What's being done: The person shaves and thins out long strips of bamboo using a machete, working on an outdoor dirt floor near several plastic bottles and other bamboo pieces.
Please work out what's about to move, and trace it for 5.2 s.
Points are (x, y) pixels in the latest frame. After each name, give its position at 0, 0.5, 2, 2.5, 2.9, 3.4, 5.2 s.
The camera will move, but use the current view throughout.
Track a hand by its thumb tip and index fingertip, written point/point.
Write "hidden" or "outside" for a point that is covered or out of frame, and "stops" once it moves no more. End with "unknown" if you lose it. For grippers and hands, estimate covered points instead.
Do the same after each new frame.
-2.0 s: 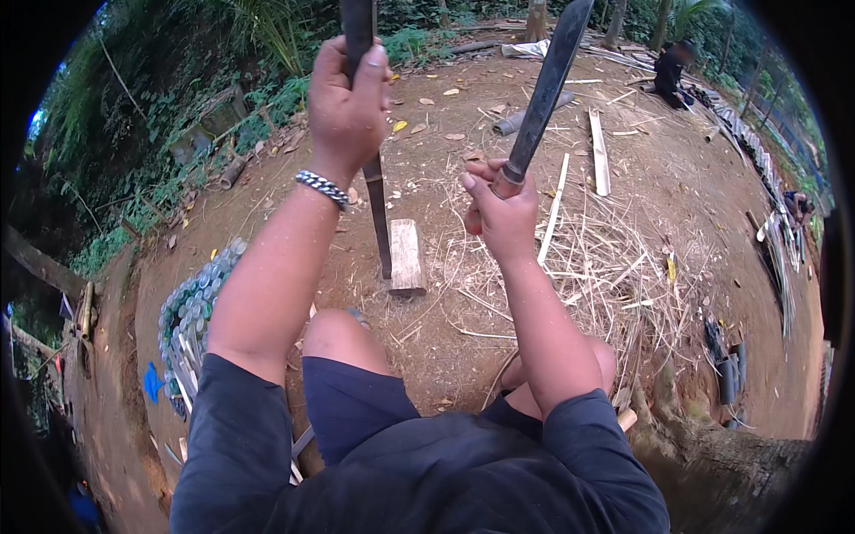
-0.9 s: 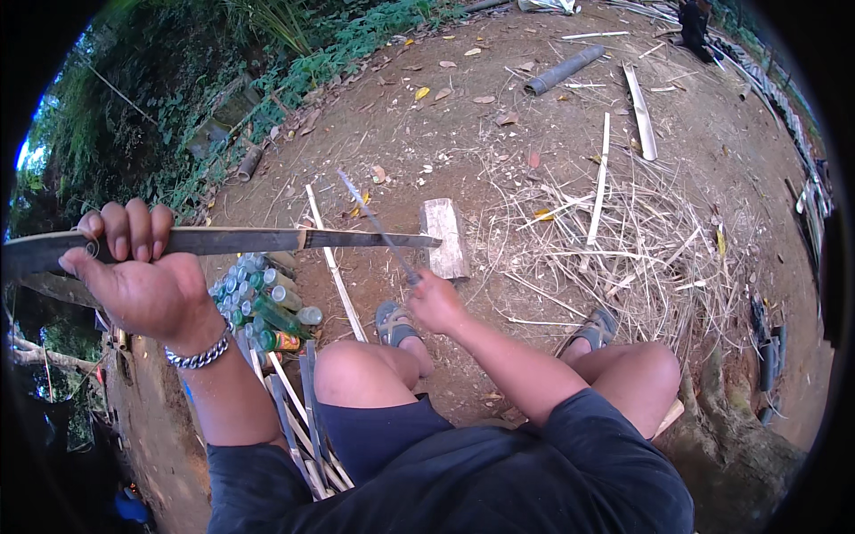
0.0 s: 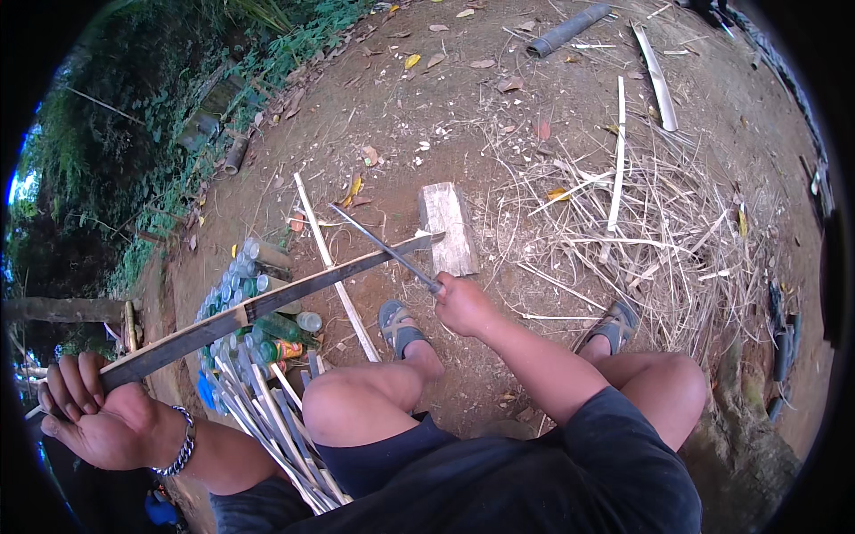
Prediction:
machete with red handle: (390, 251) (395, 244) (353, 271) (430, 244) (439, 240) (453, 244) (339, 263)
dark-skinned bamboo strip: (244, 314) (246, 312) (257, 379) (270, 357) (273, 304) (269, 293) (274, 318)
right hand: (434, 295)/(433, 286) (436, 297)/(438, 289) (409, 337)/(413, 321) (458, 293)/(461, 283) (467, 280)/(467, 271) (475, 285)/(482, 284) (402, 307)/(401, 294)

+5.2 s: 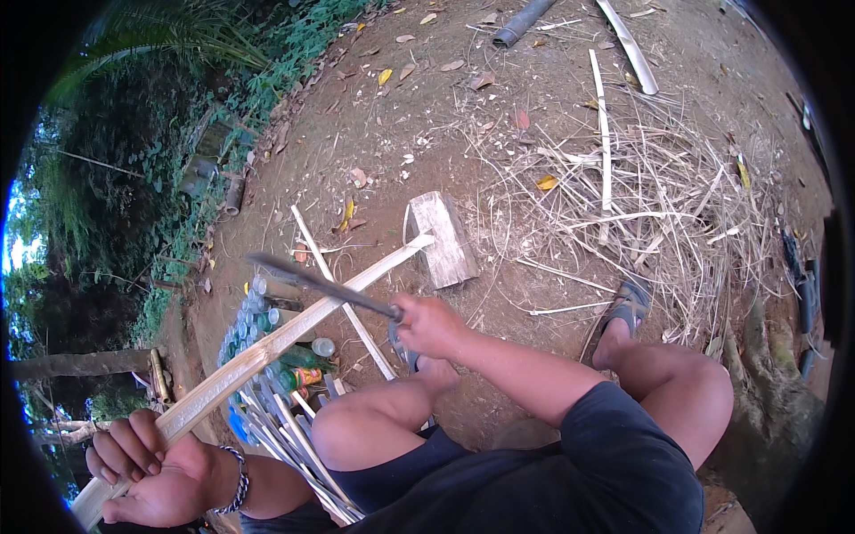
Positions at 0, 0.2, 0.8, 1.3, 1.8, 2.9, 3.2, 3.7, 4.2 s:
machete with red handle: (337, 291) (426, 251) (371, 255) (402, 254) (397, 267) (361, 292) (421, 246) (393, 258) (396, 260)
dark-skinned bamboo strip: (263, 352) (262, 334) (249, 321) (254, 343) (264, 365) (259, 326) (258, 321) (257, 332) (258, 325)
left hand: (104, 515)/(119, 474) (86, 491)/(105, 457) unknown
right hand: (402, 327)/(401, 314) (442, 297)/(445, 292) (431, 295)/(430, 286) (427, 309)/(434, 300) (441, 315)/(442, 305) (444, 303)/(446, 297) (449, 292)/(452, 288) (445, 298)/(445, 290) (451, 298)/(453, 289)

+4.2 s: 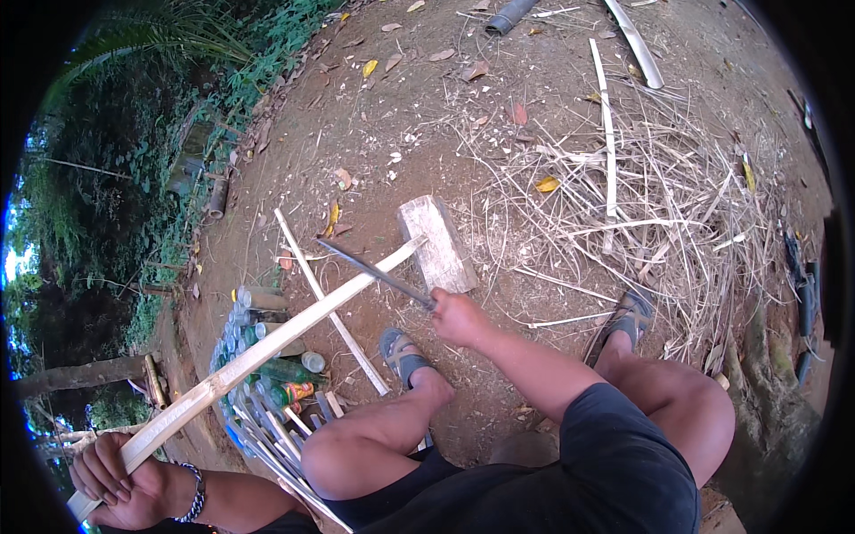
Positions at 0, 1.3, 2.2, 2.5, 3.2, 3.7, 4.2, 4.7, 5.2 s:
machete with red handle: (382, 276) (329, 324) (390, 279) (314, 336) (375, 268) (426, 251) (382, 275) (418, 258) (454, 244)
dark-skinned bamboo strip: (236, 370) (240, 403) (240, 400) (239, 386) (235, 355) (237, 360) (238, 390) (239, 382) (245, 376)
right hand: (442, 315)/(445, 305) (397, 366)/(397, 354) (425, 337)/(428, 327) (402, 343)/(401, 334) (438, 304)/(442, 298) (453, 295)/(455, 287) (421, 332)/(422, 321) (457, 298)/(460, 288) (477, 283)/(479, 277)

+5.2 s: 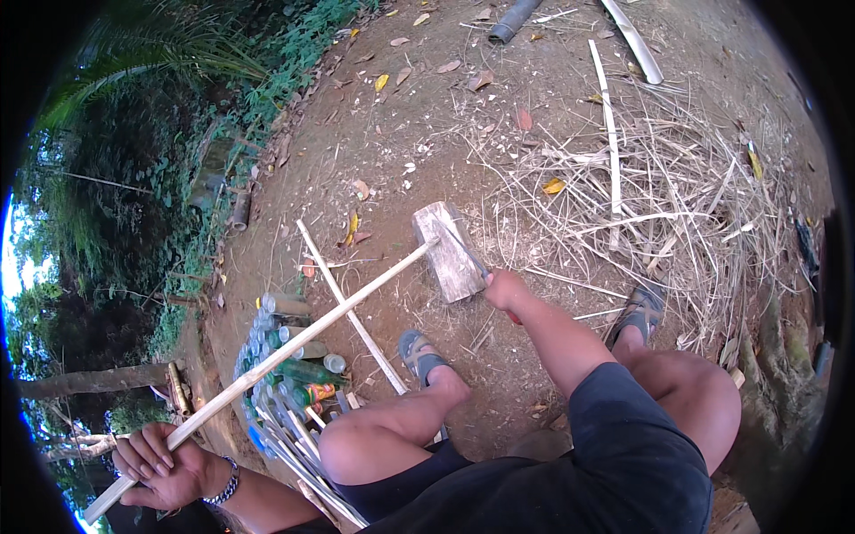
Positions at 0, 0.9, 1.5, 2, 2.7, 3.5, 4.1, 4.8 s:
machete with red handle: (464, 250) (384, 288) (458, 260) (463, 262) (334, 326) (388, 293) (467, 258) (454, 266)
dark-skinned bamboo strip: (267, 364) (271, 378) (269, 375) (268, 371) (267, 387) (273, 383) (273, 377) (278, 390)
left hand: (124, 501)/(139, 479) (130, 512)/(151, 486) (139, 516)/(148, 478) (134, 493)/(142, 460) (151, 513)/(159, 481) (146, 521)/(162, 495) (139, 515)/(158, 490) (154, 530)/(177, 509)
right hand: (486, 286)/(489, 280) (445, 313)/(447, 307) (483, 290)/(488, 287) (483, 300)/(489, 299) (404, 359)/(403, 347) (451, 320)/(453, 313) (488, 292)/(492, 288) (478, 301)/(483, 298)

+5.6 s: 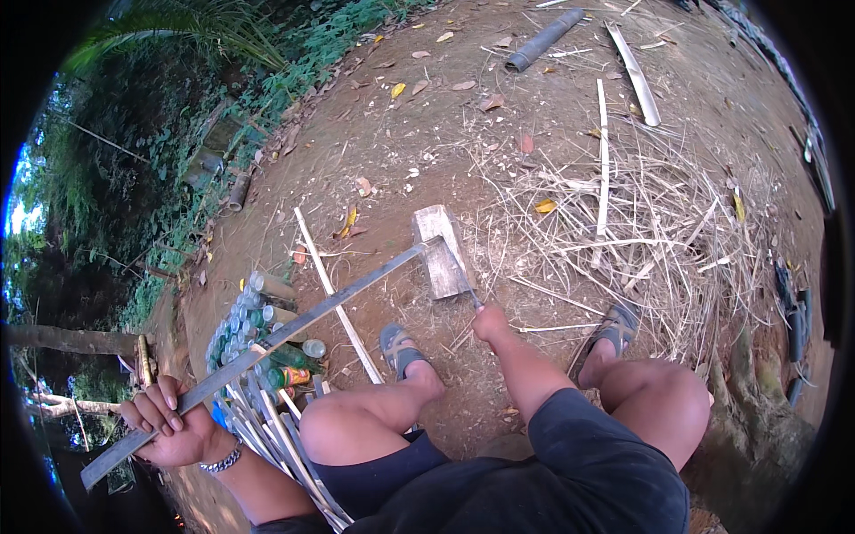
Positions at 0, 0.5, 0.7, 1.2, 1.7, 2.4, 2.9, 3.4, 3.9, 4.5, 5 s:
machete with red handle: (462, 271) (476, 280) (443, 262) (422, 272) (445, 264) (404, 283) (410, 283) (455, 260) (544, 284) (538, 279) (523, 235)
dark-skinned bamboo strip: (271, 342) (274, 349) (277, 350) (284, 351) (287, 360) (289, 355) (287, 356) (285, 362) (307, 415) (291, 472) outside
left hand: (121, 430)/(149, 432) (139, 451)/(161, 431) (148, 461)/(163, 433) (156, 456)/(168, 427) (169, 462)/(180, 435) (168, 459)/(181, 435) (165, 454)/(177, 434) (175, 452)/(187, 432) (269, 477)/(275, 463) (305, 516)/(321, 517) outside
right hand: (470, 315)/(476, 312) (474, 315)/(480, 314) (462, 305)/(466, 301) (454, 297)/(459, 294) (472, 293)/(476, 293) (452, 304)/(456, 302) (461, 301)/(463, 297) (476, 291)/(483, 290) (548, 306)/(545, 319) (551, 306)/(551, 320) (556, 279)/(559, 281)

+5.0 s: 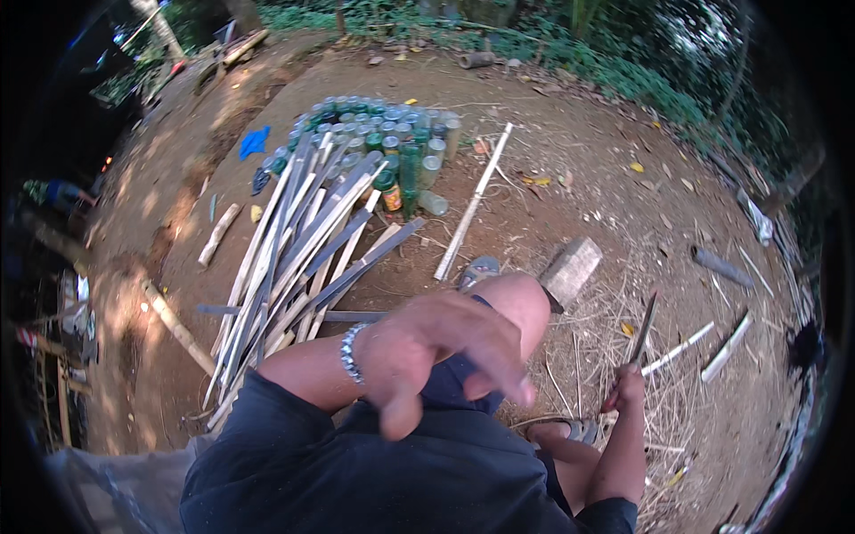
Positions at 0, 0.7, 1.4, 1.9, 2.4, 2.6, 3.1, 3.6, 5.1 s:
machete with red handle: (643, 334) (709, 389) (722, 479) (715, 465) (712, 468) (716, 461) (724, 440) (724, 396) (643, 386)
dark-skinned bamboo strip: (681, 347) (681, 347) (681, 347) (681, 347) (681, 347) (660, 369) (673, 359) (675, 350) (641, 340)
left hand: (411, 411)/(505, 392) (706, 475)/(660, 495) (643, 383)/(643, 377) (625, 393)/(634, 375) (594, 401)/(593, 393) (603, 393)/(599, 388) (624, 377)/(625, 370) (652, 352)/(673, 353) (618, 389)/(634, 382)
right hand: (625, 371)/(625, 375) (671, 407)/(673, 409) (701, 477)/(701, 475) (697, 467)/(692, 468) (694, 473)/(689, 473) (697, 467)/(693, 466) (702, 448)/(699, 445) (687, 413)/(689, 411) (581, 431)/(594, 428)

